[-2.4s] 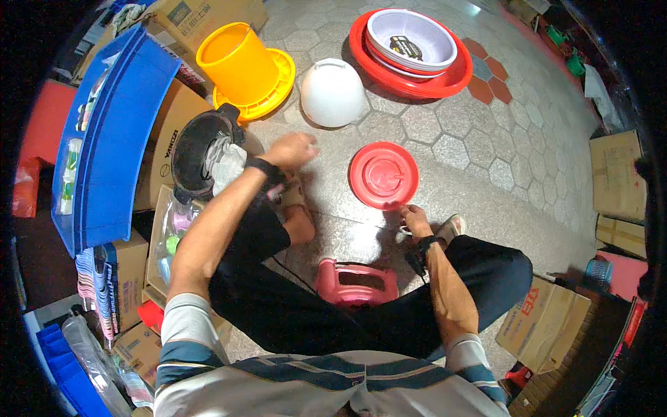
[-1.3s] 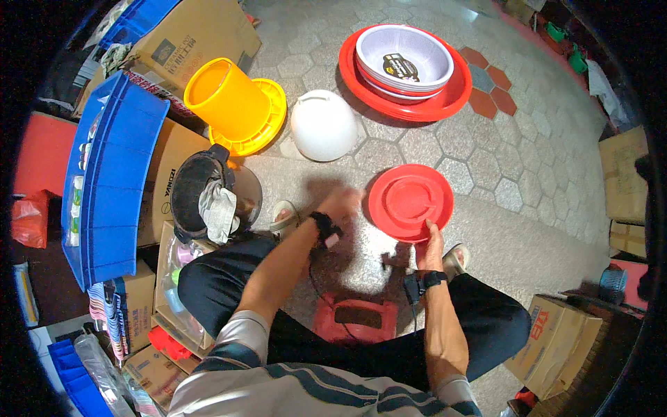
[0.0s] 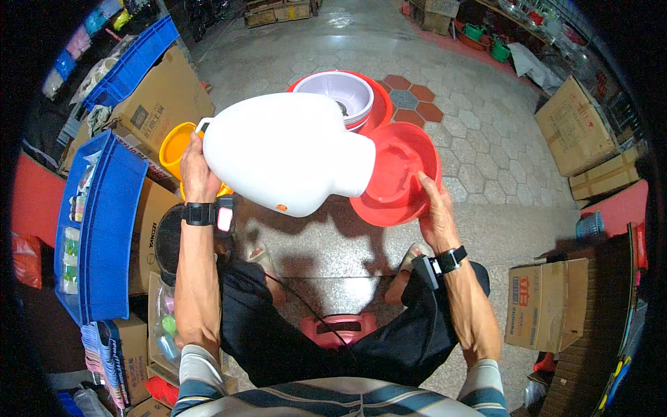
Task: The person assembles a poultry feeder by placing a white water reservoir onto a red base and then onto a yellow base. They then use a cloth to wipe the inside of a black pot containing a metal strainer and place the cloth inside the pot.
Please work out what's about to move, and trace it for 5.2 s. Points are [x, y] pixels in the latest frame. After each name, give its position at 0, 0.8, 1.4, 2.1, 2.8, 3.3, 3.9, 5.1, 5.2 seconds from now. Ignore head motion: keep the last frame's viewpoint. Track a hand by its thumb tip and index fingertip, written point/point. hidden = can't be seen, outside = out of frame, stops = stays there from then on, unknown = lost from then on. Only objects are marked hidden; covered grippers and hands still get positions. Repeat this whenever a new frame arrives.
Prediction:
red round feeder base: [396, 174] [406, 154] [412, 162] [408, 158] [397, 170] [397, 173] [402, 164] [409, 165] [408, 165]
white plastic water reservoir: [283, 153] [299, 138] [311, 144] [307, 143] [301, 150] [301, 151] [301, 146] [307, 150] [307, 150]
left hand: [191, 136]/[207, 126] [193, 119]/[213, 111] [211, 121]/[238, 106] [211, 120]/[236, 111] [203, 121]/[231, 112] [206, 121]/[232, 112] [203, 120]/[231, 112] [216, 126]/[235, 128] [217, 126]/[236, 129]
right hand: [423, 176]/[419, 164] [411, 170]/[414, 156] [412, 175]/[417, 161] [399, 179]/[414, 166] [413, 171]/[402, 159] [397, 183]/[402, 165] [396, 185]/[408, 158] [403, 190]/[415, 162] [403, 190]/[416, 162]

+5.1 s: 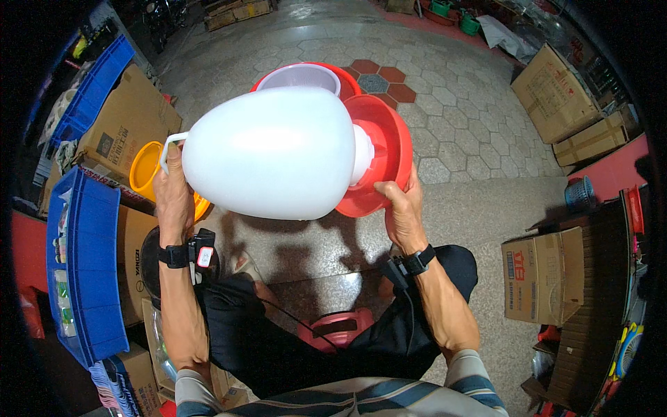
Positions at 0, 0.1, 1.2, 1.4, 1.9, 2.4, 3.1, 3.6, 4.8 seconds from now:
red round feeder base: [382, 155] [382, 155] [383, 161] [375, 169] [369, 167] [374, 170] [378, 176] [376, 161] [380, 156]
white plastic water reservoir: [272, 153] [272, 153] [276, 158] [275, 165] [266, 164] [270, 167] [274, 173] [265, 162] [266, 161]
left hand: [170, 148]/[193, 143] [170, 148]/[194, 144] [172, 153]/[196, 134] [177, 151]/[200, 147] [170, 153]/[192, 154] [173, 154]/[192, 157] [171, 163]/[185, 153] [157, 161]/[178, 141] [162, 160]/[167, 154]
right hand: [378, 184]/[390, 150] [379, 184]/[390, 150] [385, 176]/[389, 153] [384, 166]/[382, 154] [385, 169]/[378, 151] [388, 167]/[384, 151] [394, 165]/[384, 155] [394, 170]/[386, 148] [386, 178]/[383, 151]

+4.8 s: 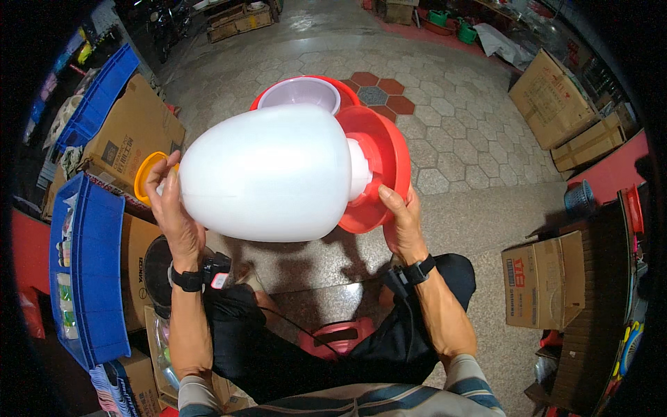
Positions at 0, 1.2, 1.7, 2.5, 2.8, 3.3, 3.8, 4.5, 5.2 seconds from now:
red round feeder base: [378, 168] [374, 168] [368, 166] [371, 166] [354, 182] [366, 186] [373, 180] [357, 207] [343, 250]
white plastic water reservoir: [269, 173] [269, 168] [265, 168] [266, 169] [255, 178] [266, 179] [272, 175] [271, 186] [272, 192]
left hand: [170, 171]/[174, 165] [177, 161]/[195, 155] [178, 166]/[199, 158] [206, 189]/[186, 165] [171, 174]/[178, 159] [169, 170]/[186, 149] [173, 172]/[183, 149] [178, 163]/[204, 148] [199, 165]/[200, 142]
right hand: [383, 189]/[381, 164] [373, 196]/[377, 168] [360, 204]/[374, 173] [362, 209]/[376, 174] [357, 200]/[367, 174] [371, 198]/[375, 179] [375, 193]/[381, 175] [371, 187]/[364, 180] [364, 190]/[346, 195]

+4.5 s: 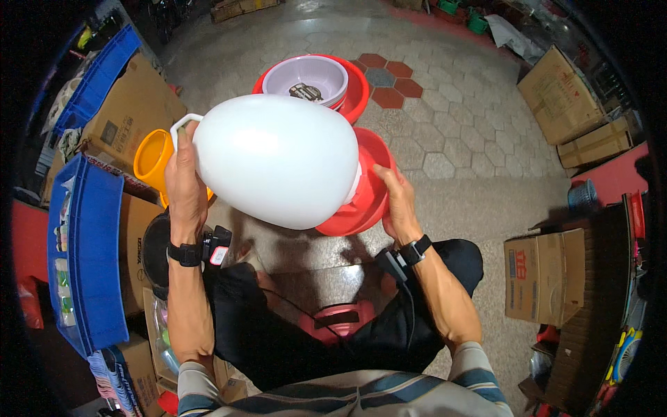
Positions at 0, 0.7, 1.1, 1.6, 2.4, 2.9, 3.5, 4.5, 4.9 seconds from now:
red round feeder base: [365, 186] [349, 230] [344, 219] [346, 210] [337, 208] [339, 205] [341, 207] [365, 207] [364, 212]
white plastic water reservoir: [277, 161] [278, 167] [307, 128] [339, 105] [324, 107] [313, 107] [302, 121] [282, 164] [282, 174]
left hand: [179, 135]/[207, 121] [201, 137]/[203, 115] [225, 141]/[227, 119] [262, 153]/[262, 128] [249, 143]/[261, 131] [243, 139]/[262, 134] [241, 137]/[234, 118] [194, 137]/[200, 111] [196, 133]/[202, 121]
right hand: [380, 166]/[372, 159] [372, 169]/[353, 173] [390, 162]/[370, 164] [399, 161]/[376, 161] [394, 163]/[372, 160] stops

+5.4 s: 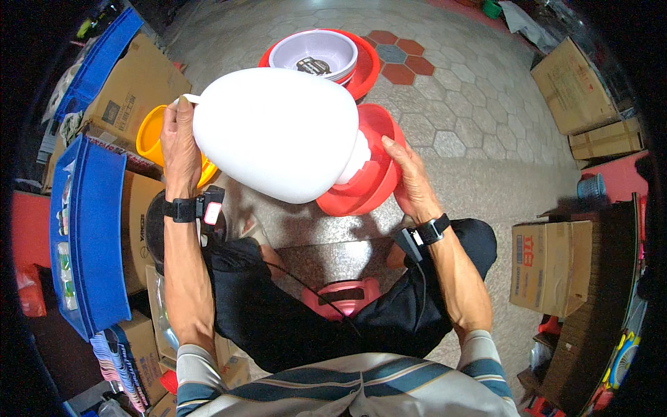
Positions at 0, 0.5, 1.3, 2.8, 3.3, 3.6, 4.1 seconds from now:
red round feeder base: [369, 167] [386, 155] [382, 160] [382, 167] [383, 165] [376, 162] [376, 170]
white plastic water reservoir: [278, 134] [291, 125] [289, 137] [293, 151] [294, 146] [285, 143] [284, 152]
left hand: [184, 102]/[197, 101] [198, 101]/[204, 94] [204, 109]/[212, 109] [220, 120]/[219, 127] [214, 114]/[214, 121] [206, 107]/[206, 120] [194, 104]/[203, 124]
right hand: [392, 138]/[377, 131] [409, 131]/[394, 123] [405, 131]/[392, 126] [402, 133]/[393, 130] [406, 130]/[395, 127] [396, 133]/[386, 125] [391, 134]/[379, 132]

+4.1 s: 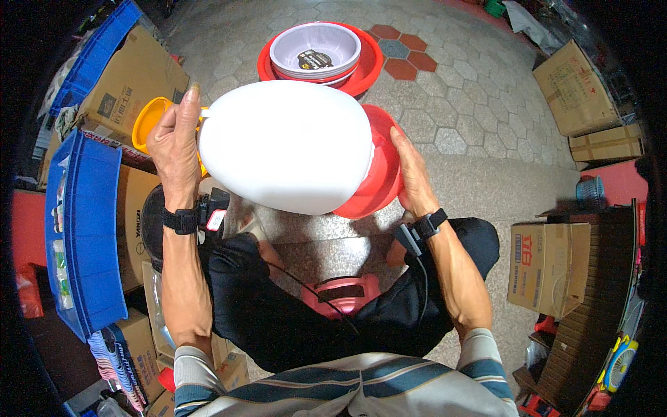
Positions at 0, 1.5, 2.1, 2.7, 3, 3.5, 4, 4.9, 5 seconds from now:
left hand: [192, 96]/[202, 117] [183, 103]/[194, 127] [173, 117]/[184, 117] [175, 101]/[185, 129] [179, 96]/[188, 111] [202, 101]/[209, 116] [191, 95]/[203, 112] [171, 102]/[180, 123] [173, 102]/[181, 122]
right hand: [397, 131]/[383, 128] [411, 127]/[391, 123] [406, 127]/[387, 127] [401, 131]/[380, 127] [381, 146]/[378, 135] [391, 145]/[387, 140] [386, 143]/[381, 138] [408, 130]/[382, 127] [409, 131]/[383, 127]

